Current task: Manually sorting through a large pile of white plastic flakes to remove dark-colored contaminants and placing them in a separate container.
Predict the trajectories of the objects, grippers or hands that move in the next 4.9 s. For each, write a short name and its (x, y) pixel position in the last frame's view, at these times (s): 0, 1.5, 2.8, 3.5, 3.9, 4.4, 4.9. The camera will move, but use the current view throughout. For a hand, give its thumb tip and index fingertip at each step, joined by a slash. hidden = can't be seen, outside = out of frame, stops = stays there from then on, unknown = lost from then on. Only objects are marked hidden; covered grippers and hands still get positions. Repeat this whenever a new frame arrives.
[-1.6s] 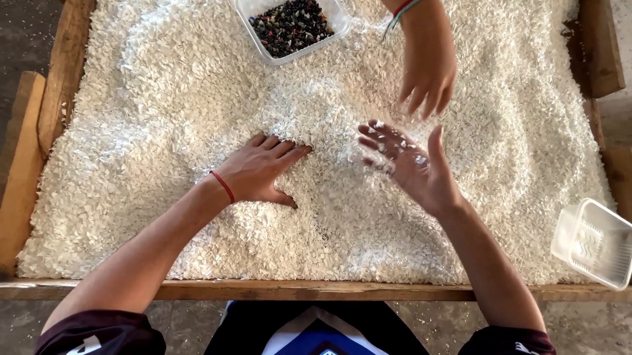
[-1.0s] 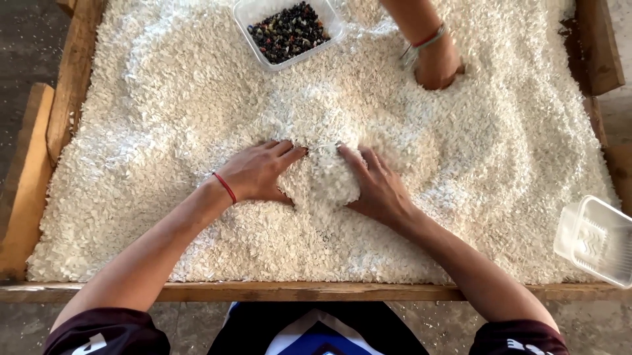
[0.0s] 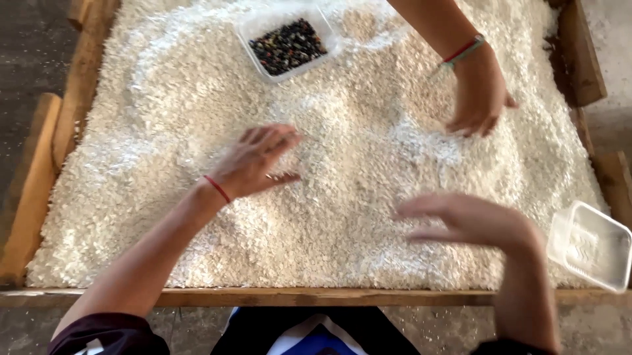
pile of white plastic flakes: (331, 158) (336, 162) (325, 168) (335, 167) (336, 165) (332, 158) (323, 169)
left hand: (299, 180)/(300, 135) (294, 187)/(318, 159) (300, 187)/(301, 147) (321, 253)/(347, 211) (325, 228)/(324, 181) (311, 191)/(295, 135) (304, 183)/(305, 125)
right hand: (409, 234)/(390, 220) (380, 145)/(377, 130) (352, 263)/(354, 262) (337, 217)/(355, 215) (381, 207)/(379, 191) (375, 157)/(396, 118) (318, 239)/(301, 205)

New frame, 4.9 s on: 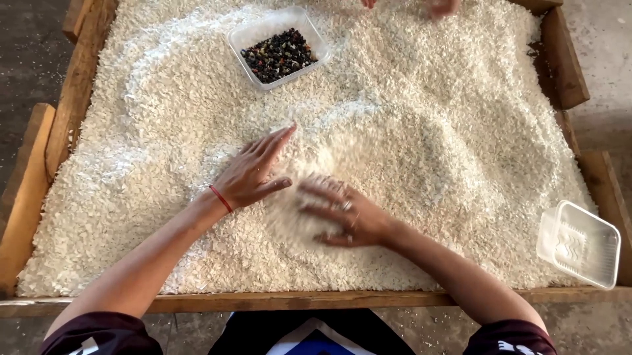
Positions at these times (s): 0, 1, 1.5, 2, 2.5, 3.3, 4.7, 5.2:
pile of white plastic flakes: (316, 173) (325, 161) (318, 162) (317, 171) (316, 179) (322, 168) (321, 139) (321, 147)
left hand: (297, 187)/(297, 131) (297, 198)/(283, 142) (295, 172)/(278, 126) (309, 216)/(308, 144) (285, 185)/(294, 172) (275, 158)/(262, 156) (285, 171)/(273, 122) (306, 239)/(324, 172)
right hand: (313, 242)/(295, 209) (352, 176)/(367, 125) (356, 178)/(352, 150) (330, 221)/(329, 169) (346, 196)/(332, 183) (375, 173)/(387, 173) (360, 170)/(379, 125) (321, 225)/(321, 163)

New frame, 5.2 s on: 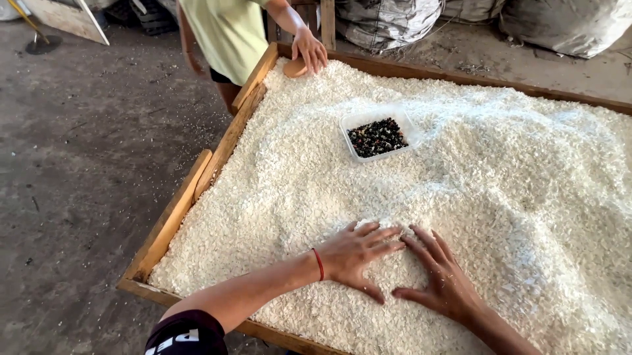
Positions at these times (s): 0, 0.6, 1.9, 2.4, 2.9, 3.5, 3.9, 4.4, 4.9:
pile of white plastic flakes: (405, 222) (398, 238) (400, 234) (401, 239) (401, 234) (403, 228) (402, 233) (402, 238) (406, 230)
left hand: (380, 305)/(404, 245) (362, 254)/(381, 248) (375, 247)/(368, 219) (383, 285)/(389, 241) (376, 252)/(369, 245) (378, 241)/(378, 229) (381, 302)/(399, 248) (373, 251)/(381, 252) (376, 246)/(390, 232)
right hand: (393, 296)/(402, 236) (421, 281)/(406, 261) (435, 265)/(444, 242) (396, 287)/(403, 249) (424, 279)/(419, 263) (433, 258)/(438, 247) (386, 295)/(403, 242) (416, 267)/(408, 262) (434, 258)/(437, 244)

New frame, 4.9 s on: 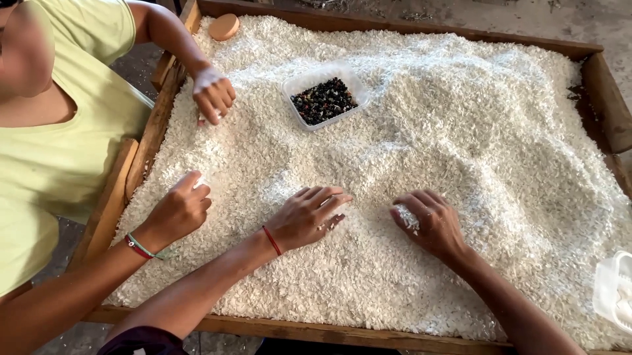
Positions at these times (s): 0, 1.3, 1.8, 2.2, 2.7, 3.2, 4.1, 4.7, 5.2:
pile of white plastic flakes: (363, 195) (366, 192) (378, 189) (376, 196) (390, 193) (383, 191) (381, 192) (380, 186) (367, 192)
left hand: (335, 218)/(347, 201) (338, 215)/(338, 199) (348, 234)/(346, 192) (351, 251)/(359, 193) (350, 249)/(355, 206) (351, 248)/(356, 205) (352, 252)/(359, 202) (346, 217)/(333, 171) (346, 245)/(354, 187)
right hand: (393, 218)/(395, 204) (414, 205)/(416, 187) (430, 182)/(454, 158) (367, 264)/(348, 226) (500, 167)/(510, 160) (525, 160)/(514, 164) (372, 253)/(357, 221) (458, 166)/(469, 150) (372, 256)/(363, 216)

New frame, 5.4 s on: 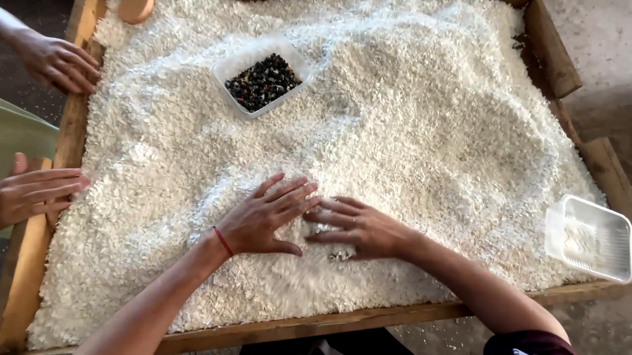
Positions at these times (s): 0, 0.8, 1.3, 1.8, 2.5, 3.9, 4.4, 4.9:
pile of white plastic flakes: (318, 182) (314, 170) stops
left hand: (305, 260)/(321, 198) (282, 190)/(263, 149) (301, 245)/(307, 186) (297, 225)/(295, 166) (306, 222)/(293, 168) (311, 229)/(300, 173) (312, 235)/(304, 175) (310, 227)/(302, 169)
right hand: (333, 259)/(304, 238) (374, 173)/(377, 145) (335, 207)/(325, 173) (341, 204)/(337, 162) (356, 190)/(360, 143) (338, 205)/(347, 152) (350, 196)/(358, 143) (340, 198)/(349, 147)

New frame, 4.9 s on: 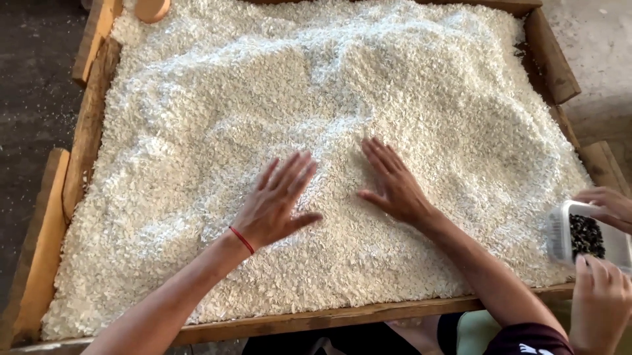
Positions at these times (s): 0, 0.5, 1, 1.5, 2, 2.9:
right hand: (353, 193)/(362, 144) (344, 195)/(358, 144) (349, 191)/(360, 146) (356, 188)/(367, 143) (370, 179)/(379, 137) (348, 198)/(354, 152)

